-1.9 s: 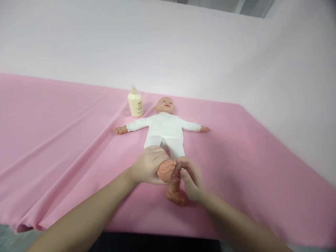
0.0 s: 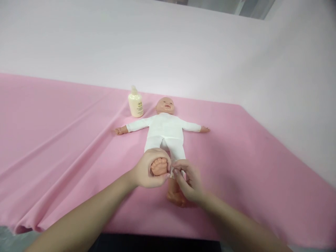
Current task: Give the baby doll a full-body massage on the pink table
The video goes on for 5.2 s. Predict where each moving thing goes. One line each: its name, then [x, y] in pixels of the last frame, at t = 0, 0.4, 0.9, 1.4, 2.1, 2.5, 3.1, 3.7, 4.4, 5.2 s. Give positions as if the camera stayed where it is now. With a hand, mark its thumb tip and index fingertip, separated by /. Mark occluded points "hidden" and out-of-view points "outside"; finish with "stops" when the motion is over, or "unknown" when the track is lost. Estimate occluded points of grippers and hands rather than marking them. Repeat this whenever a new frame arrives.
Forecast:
left hand: [169, 175]/[168, 172] [166, 163]/[163, 167] [157, 151]/[163, 168] [154, 146]/[165, 168] [157, 146]/[163, 167] [157, 145]/[164, 163] [171, 163]/[165, 181] [167, 191]/[161, 188] unknown
right hand: [177, 171]/[173, 168] [177, 171]/[172, 169] [176, 172]/[170, 171] [173, 173]/[167, 172] [166, 184]/[166, 187] [166, 183]/[173, 188] [180, 167]/[182, 177] [181, 164]/[180, 176] [180, 166]/[180, 177] [182, 163]/[180, 172]

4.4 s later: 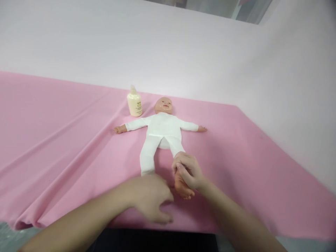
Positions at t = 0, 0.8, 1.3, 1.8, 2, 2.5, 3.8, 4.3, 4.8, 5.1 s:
right hand: [178, 163]/[178, 174] [179, 161]/[177, 170] [179, 170]/[170, 160] [166, 176]/[163, 170] [167, 175]/[168, 174] [162, 190]/[172, 174] [167, 185]/[171, 184] [166, 181]/[169, 184] [165, 182]/[154, 175] [154, 192]/[156, 163]

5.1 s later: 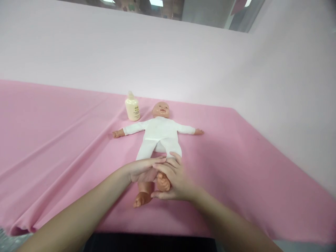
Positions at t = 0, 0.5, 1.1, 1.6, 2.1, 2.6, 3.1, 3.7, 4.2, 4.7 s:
left hand: [170, 158]/[179, 164] [163, 166]/[168, 166] [165, 171]/[170, 168] [163, 174]/[170, 168] [165, 176]/[174, 166] [164, 176]/[172, 168] [164, 175]/[172, 167] [168, 172]/[168, 167] [167, 164]/[175, 165] [164, 180]/[170, 171]
right hand: [150, 195]/[152, 166] [166, 169]/[164, 166] [163, 177]/[164, 170] [158, 195]/[165, 178] [165, 200]/[166, 184] [169, 195]/[166, 191] [170, 192]/[161, 184] [170, 195]/[166, 197] [165, 176]/[164, 163] [168, 168]/[167, 166]

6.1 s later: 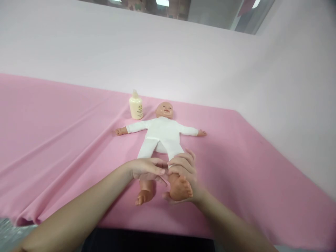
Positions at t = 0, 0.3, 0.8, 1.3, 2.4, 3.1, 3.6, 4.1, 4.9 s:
left hand: [164, 173]/[171, 171] [167, 167]/[170, 171] [168, 172]/[173, 172] [169, 171]/[173, 171] [171, 161]/[174, 171] unknown
right hand: [161, 192]/[169, 175] [163, 198]/[169, 177] [163, 198]/[169, 185] [169, 195]/[172, 190] [167, 191]/[163, 195] [156, 208]/[156, 177] [168, 216]/[160, 185] [169, 175]/[159, 173] [175, 153]/[178, 143]

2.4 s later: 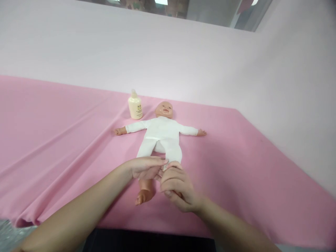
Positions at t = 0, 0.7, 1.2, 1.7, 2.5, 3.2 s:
right hand: [166, 191]/[163, 195] [156, 208]/[155, 177] [168, 215]/[159, 185] [168, 174]/[158, 173] [174, 152]/[178, 142] [166, 158]/[174, 140]

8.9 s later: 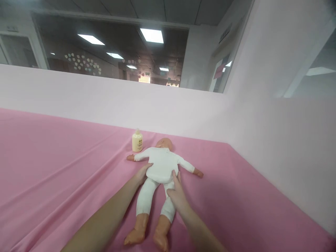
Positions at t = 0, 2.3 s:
left hand: [155, 162]/[157, 164] [130, 155]/[141, 153]
right hand: [170, 191]/[174, 170] [142, 134]/[140, 121]

